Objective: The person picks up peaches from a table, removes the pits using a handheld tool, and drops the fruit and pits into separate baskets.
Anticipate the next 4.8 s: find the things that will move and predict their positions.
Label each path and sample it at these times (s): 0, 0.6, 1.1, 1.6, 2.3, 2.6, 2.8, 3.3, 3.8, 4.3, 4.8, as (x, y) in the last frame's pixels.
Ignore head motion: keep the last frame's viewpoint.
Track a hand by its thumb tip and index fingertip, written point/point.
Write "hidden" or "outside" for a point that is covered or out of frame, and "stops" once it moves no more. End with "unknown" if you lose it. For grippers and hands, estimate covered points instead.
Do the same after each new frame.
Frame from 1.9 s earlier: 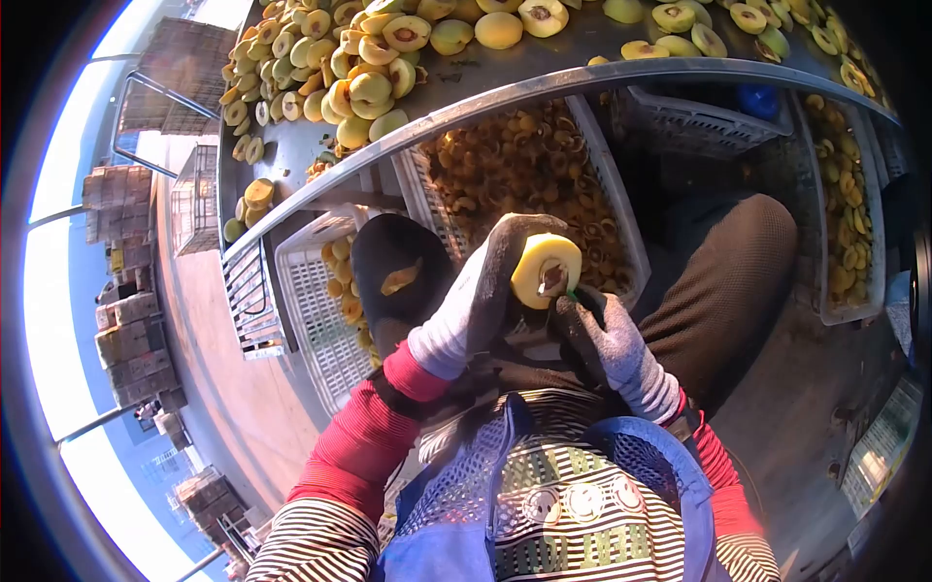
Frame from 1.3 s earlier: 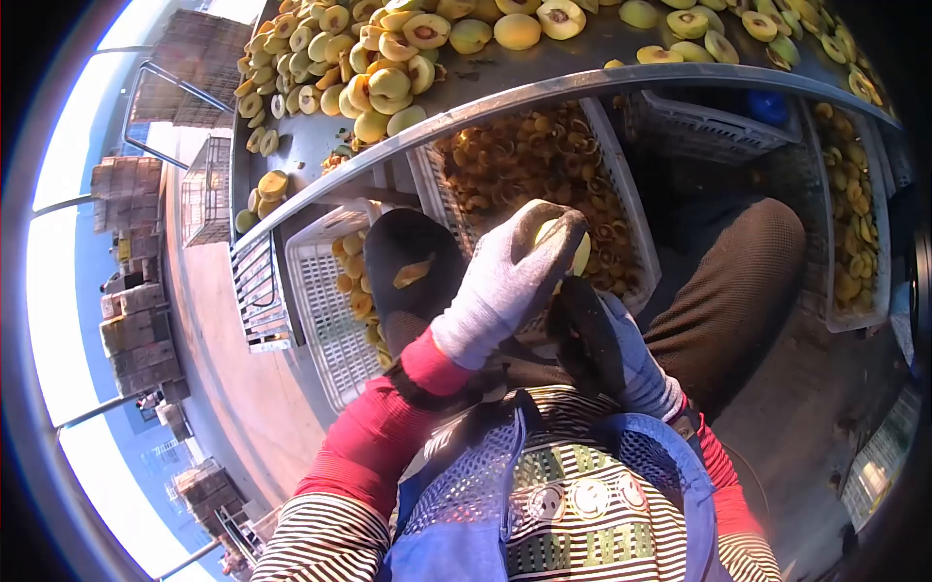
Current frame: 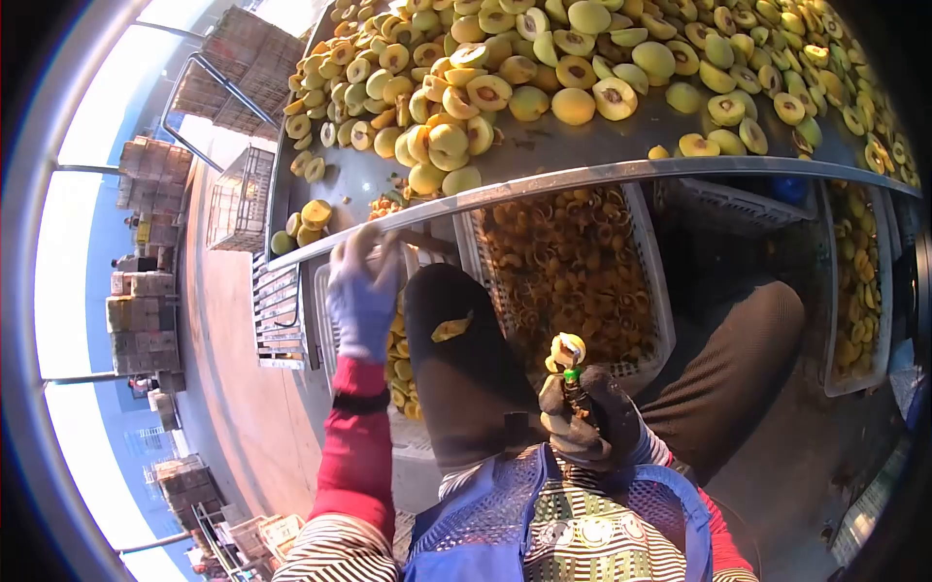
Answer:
pitting tool with metal loop and green collar: (571, 378) (606, 336) (563, 324) (569, 339) (576, 358) (580, 358) (585, 359) (594, 359) (584, 332) (630, 290) (585, 366)
yellow peach half: (449, 147) (498, 157) (527, 302) (546, 315) (566, 333) (578, 332) (591, 338) (411, 307) hidden hidden hidden
large yellow peach half: hidden hidden (457, 159) (457, 159) (457, 159) (457, 159) (457, 159) (457, 159) (468, 137) (587, 298) (581, 336)
peach pit with yellow flesh: (566, 351) (607, 304) (564, 304) (593, 306) hidden hidden hidden hidden hidden hidden hidden
left hand: (396, 242)/(373, 227) (506, 169)/(497, 153) (504, 274)/(529, 264) (566, 320)/(561, 299) (540, 311)/(571, 306) (556, 305)/(580, 305) (578, 313)/(591, 317) (401, 294)/(402, 282) (489, 155)/(465, 132) (583, 295)/(577, 250) (552, 313)/(570, 301)
right hand: (594, 365)/(558, 402) (613, 327)/(586, 360) (568, 332)/(551, 350) (597, 356)/(555, 370) (567, 374)/(566, 355) (567, 390)/(578, 357) (592, 367)/(570, 411) (614, 347)/(601, 393) (574, 343)/(567, 351) (605, 307)/(602, 292) (568, 383)/(570, 392)

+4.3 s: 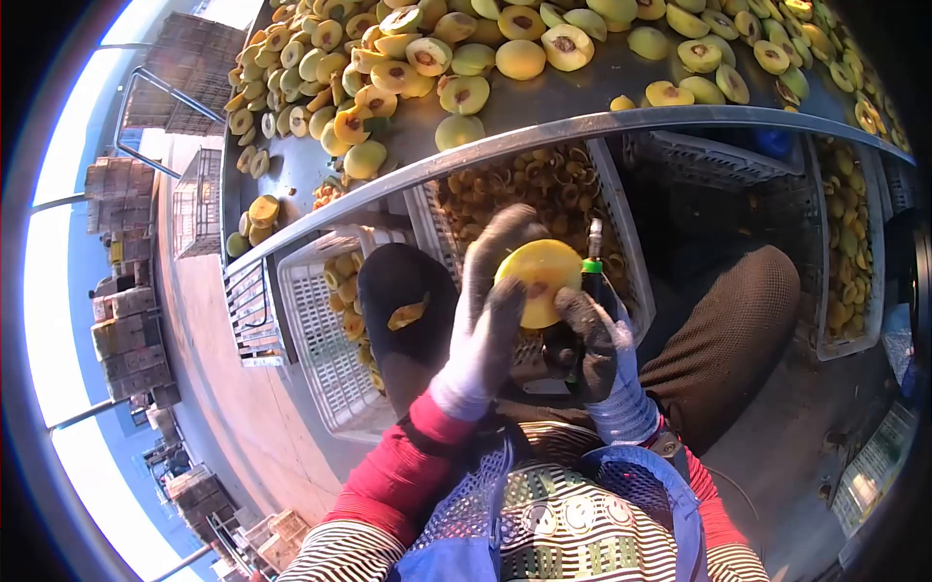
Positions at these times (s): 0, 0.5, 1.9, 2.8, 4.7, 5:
pitting tool with metal loop and green collar: (591, 268) (547, 354) (558, 298) (534, 357) (583, 370) (554, 354)
large yellow peach half: (539, 282) (535, 327) hidden hidden hidden hidden
yellow-green peach half: (366, 159) (366, 159) (377, 138) (513, 332) (537, 326) (410, 330)
peach pit with yellow flesh: hidden hidden hidden (516, 341) (583, 340) (548, 328)
left hand: (528, 285)/(523, 227) (496, 305)/(520, 286) (388, 162)/(367, 135) (474, 322)/(501, 289) (513, 293)/(559, 300) (379, 311)/(400, 288)
right hand: (562, 290)/(559, 271) (528, 375)/(533, 382) (559, 304)/(535, 319) (523, 377)/(539, 346) (608, 359)/(595, 417) (576, 340)/(568, 384)

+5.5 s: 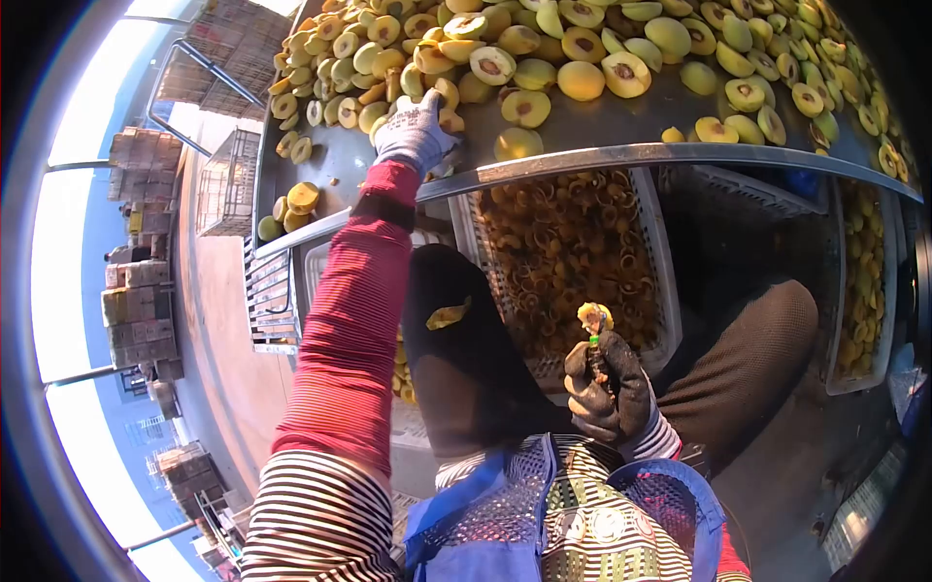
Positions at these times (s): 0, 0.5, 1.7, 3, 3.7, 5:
pitting tool with metal loop and green collar: (596, 342) (593, 298) (598, 384) (584, 317) (613, 360) (579, 341)
orange peach half: (444, 122) (517, 282) (595, 341) hidden hidden hidden
yellow peach half: hidden (423, 130) (423, 130) (586, 281) (581, 339) hidden
yellow-green peach half: (390, 154) (390, 154) (390, 154) (390, 154) (390, 154) (576, 307)
left hand: (457, 139)/(434, 101) (490, 249)/(530, 250) (579, 303)/(609, 310) (559, 254)/(571, 245) (558, 300)/(584, 312) (547, 284)/(568, 268)
right hand: (611, 336)/(577, 371) (577, 329)/(564, 321) (617, 362)/(614, 424) (573, 350)/(584, 318) (630, 349)/(624, 406) (571, 367)/(582, 334)

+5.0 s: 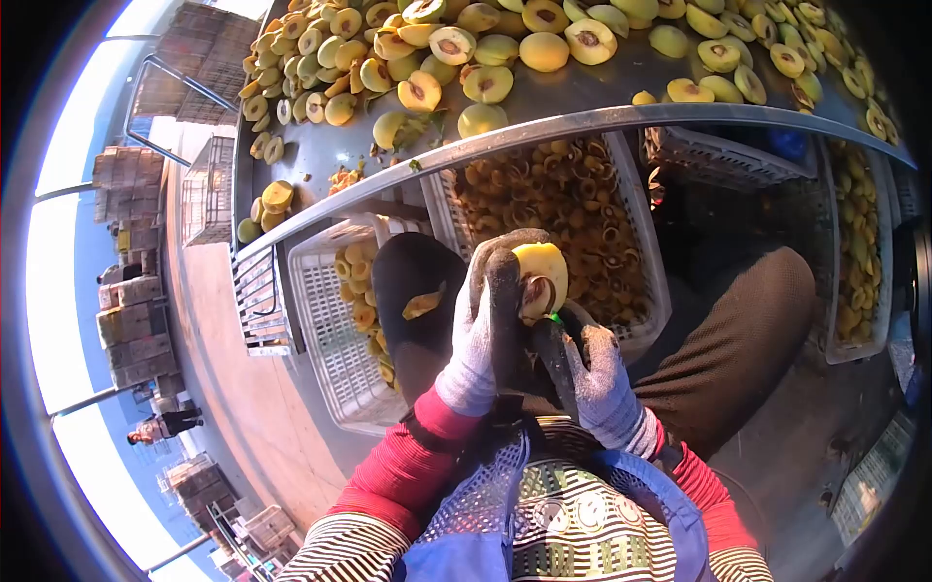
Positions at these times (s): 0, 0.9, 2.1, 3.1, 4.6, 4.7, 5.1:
pitting tool with metal loop and green collar: (553, 317) (630, 307) hidden (559, 334) hidden (577, 364) (579, 332)
yellow-green peach half: (537, 279) (570, 323) (589, 311) hidden hidden hidden hidden
green peach half: (390, 131) (390, 131) (390, 131) (390, 131) (568, 308) (578, 316) (323, 282)
left hand: (508, 258)/(534, 241) (566, 284)/(567, 285) (589, 307)/(593, 270) (344, 224)/(322, 211) (554, 283)/(571, 256) (566, 292)/(587, 281) (329, 268)/(323, 267)
right hand: (547, 345)/(556, 310) (595, 330)/(607, 305) (580, 362)/(562, 377) (578, 319)/(560, 372) (560, 391)/(551, 368) (598, 343)/(599, 411) (596, 317)/(581, 373)

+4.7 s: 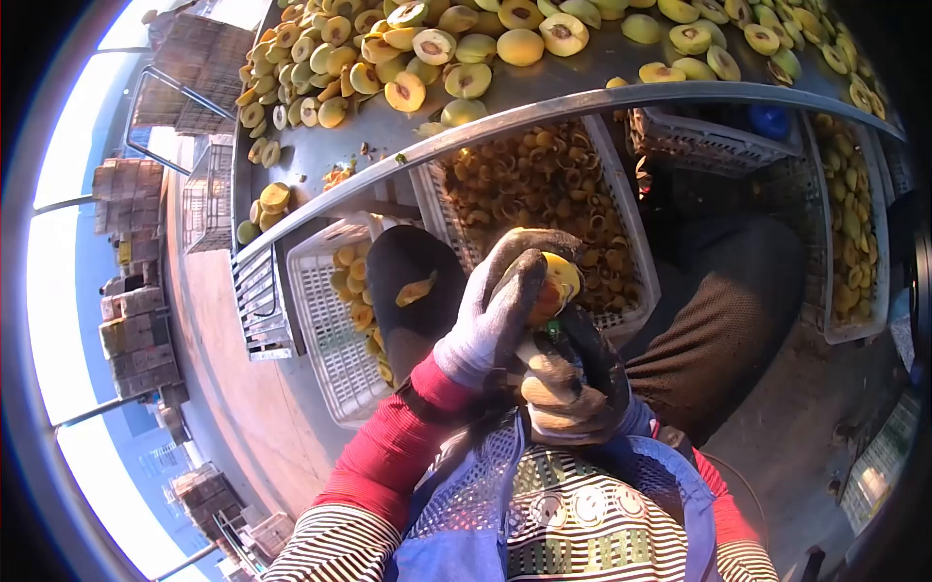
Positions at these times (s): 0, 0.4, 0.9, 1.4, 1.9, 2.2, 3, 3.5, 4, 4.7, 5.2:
pitting tool with metal loop and green collar: (552, 327) (557, 302) (565, 257) (598, 234) (572, 284) (582, 295) (572, 325) (556, 292) (607, 241) (571, 298) (579, 323)
green peach half: (553, 284) (317, 274) hidden hidden hidden hidden hidden hidden hidden hidden hidden
green-skinned peach half: (465, 113) (465, 113) (465, 103) (551, 233) (547, 256) (563, 259) (581, 282) hidden hidden hidden hidden
greenish peach half: (469, 80) (469, 80) (469, 80) (469, 80) (469, 80) (469, 80) (469, 80) (469, 80) (541, 143) (560, 266) (573, 295)
left hand: (537, 258)/(562, 251) (322, 259)/(318, 260) (482, 110)/(450, 95) (541, 251)/(537, 191) (536, 246)/(550, 242) (543, 248)/(562, 247) (566, 255)/(586, 267) (354, 192)/(334, 181) (528, 167)/(535, 116) (541, 231)/(568, 230) (571, 272)/(593, 273)
right hand: (573, 307)/(576, 373) (574, 288)/(560, 341) (573, 254)/(548, 299) (563, 272)/(561, 258) (568, 320)/(578, 293) (569, 330)/(579, 304) (590, 305)/(592, 369) (574, 281)/(565, 334) (595, 253)/(578, 266) (562, 336)/(566, 301) (596, 307)/(597, 371)

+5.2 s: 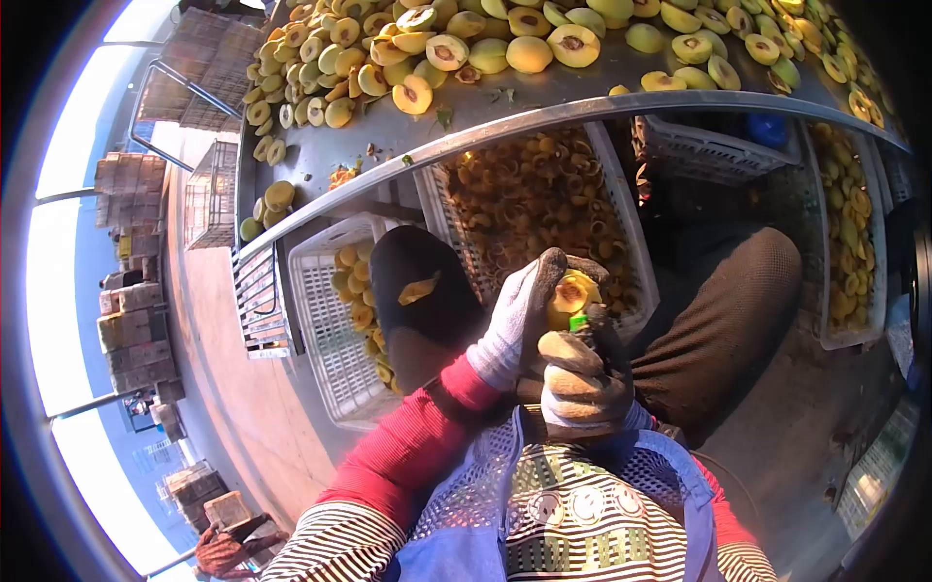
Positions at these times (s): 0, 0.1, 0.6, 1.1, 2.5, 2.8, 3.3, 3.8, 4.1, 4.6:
pitting tool with metal loop and green collar: (580, 322) (591, 309) (562, 281) (558, 259) (567, 265) outside outside (505, 22) outside (581, 274)
greenish peach half: (574, 295) (535, 290) hidden hidden hidden hidden hidden hidden hidden hidden
yellow-orange peach half: (412, 95) (412, 95) (413, 87) (551, 213) (321, 301) hidden hidden hidden hidden hidden
heap of peach halves: hidden hidden hidden hidden (476, 33) (476, 33) (509, 48) (465, 88) stops
left hand: (573, 271)/(594, 274) (504, 253)/(543, 262) (423, 98)/(401, 69) (522, 189)/(535, 176) (331, 295)/(321, 300) (342, 63)/(332, 54) (411, 6)/outside (401, 50)/(408, 50) (383, 110)/(369, 88) (485, 209)/(555, 219)
right hand: (597, 306)/(597, 368) (611, 293)/(608, 356) (576, 272)/(560, 312) (550, 295)/(556, 260) (557, 283)/(557, 283) outside outside (522, 33)/(507, 8) outside (539, 305)/(552, 241)

